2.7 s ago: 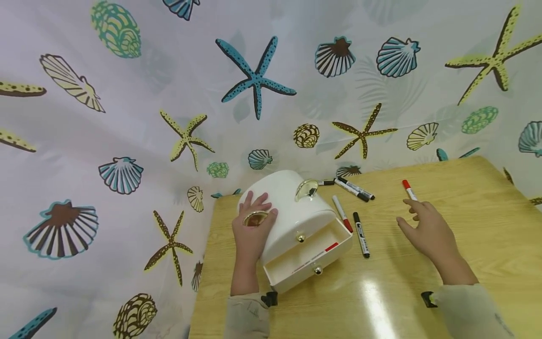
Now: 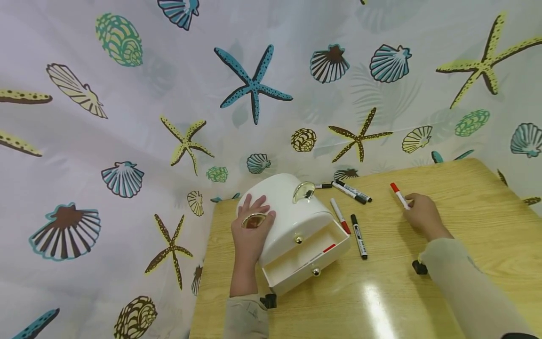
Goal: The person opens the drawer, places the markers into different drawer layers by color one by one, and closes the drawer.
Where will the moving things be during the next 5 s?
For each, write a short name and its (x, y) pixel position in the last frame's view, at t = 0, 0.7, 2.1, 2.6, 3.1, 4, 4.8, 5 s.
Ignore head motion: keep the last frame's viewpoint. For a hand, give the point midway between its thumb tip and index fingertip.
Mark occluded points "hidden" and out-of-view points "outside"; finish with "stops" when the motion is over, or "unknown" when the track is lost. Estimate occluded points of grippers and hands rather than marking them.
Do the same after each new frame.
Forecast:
white marker with red cap: (401, 197) (392, 197) (370, 196) (358, 196) (344, 206) (319, 232) hidden hidden
right hand: (401, 203) (393, 204) (372, 205) (360, 205) (348, 212) (325, 232) (328, 232) (331, 229)

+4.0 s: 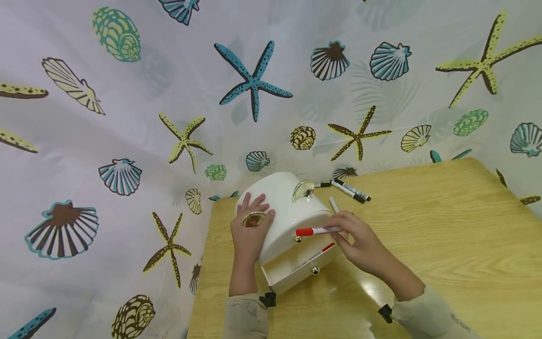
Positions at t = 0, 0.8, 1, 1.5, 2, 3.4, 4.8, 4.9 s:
right hand: (325, 231) (328, 231) (331, 228) (344, 217) (349, 215) (342, 215) (335, 214) (335, 213)

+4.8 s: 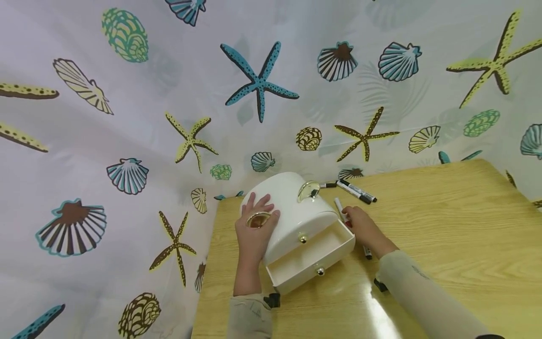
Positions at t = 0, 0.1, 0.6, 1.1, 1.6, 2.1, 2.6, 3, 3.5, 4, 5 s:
white marker with red cap: (342, 214) (342, 214) (342, 213) (343, 216) (345, 212) (349, 209) (351, 211) (353, 211) (353, 208) (355, 205) (354, 198)
right hand: (341, 215) (341, 214) (342, 216) (341, 216) (345, 214) (349, 212) (351, 214) (352, 216) (352, 213) (353, 209) (350, 204)

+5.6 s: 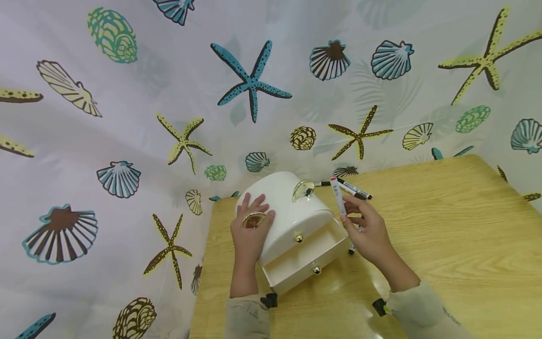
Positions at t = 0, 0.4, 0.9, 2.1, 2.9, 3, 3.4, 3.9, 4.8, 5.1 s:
right hand: (340, 206) (340, 207) (340, 209) (339, 215) (341, 230) (338, 236) (335, 250) (323, 268) (314, 268) (312, 265)

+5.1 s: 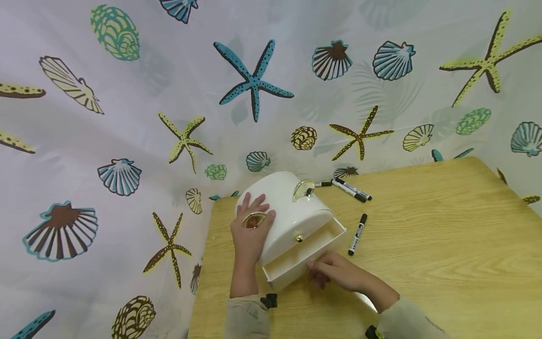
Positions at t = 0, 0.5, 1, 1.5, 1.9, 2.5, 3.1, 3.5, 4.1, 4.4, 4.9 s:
right hand: (310, 266) (308, 264) (305, 259) (303, 256) (302, 252) (302, 251) (306, 262) stops

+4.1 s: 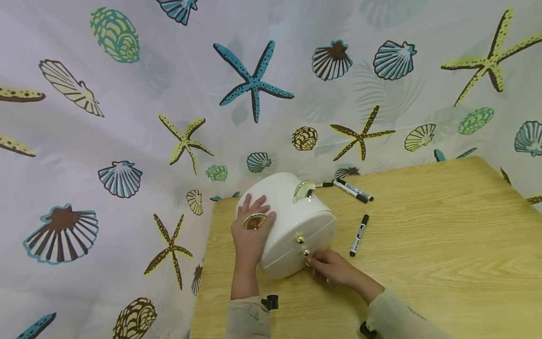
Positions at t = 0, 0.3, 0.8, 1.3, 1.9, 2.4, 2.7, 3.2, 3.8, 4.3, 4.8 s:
right hand: (308, 259) (308, 260) (308, 261) (310, 262) (308, 262) (309, 263) (310, 265) (311, 266) (315, 272) (318, 277) (319, 277)

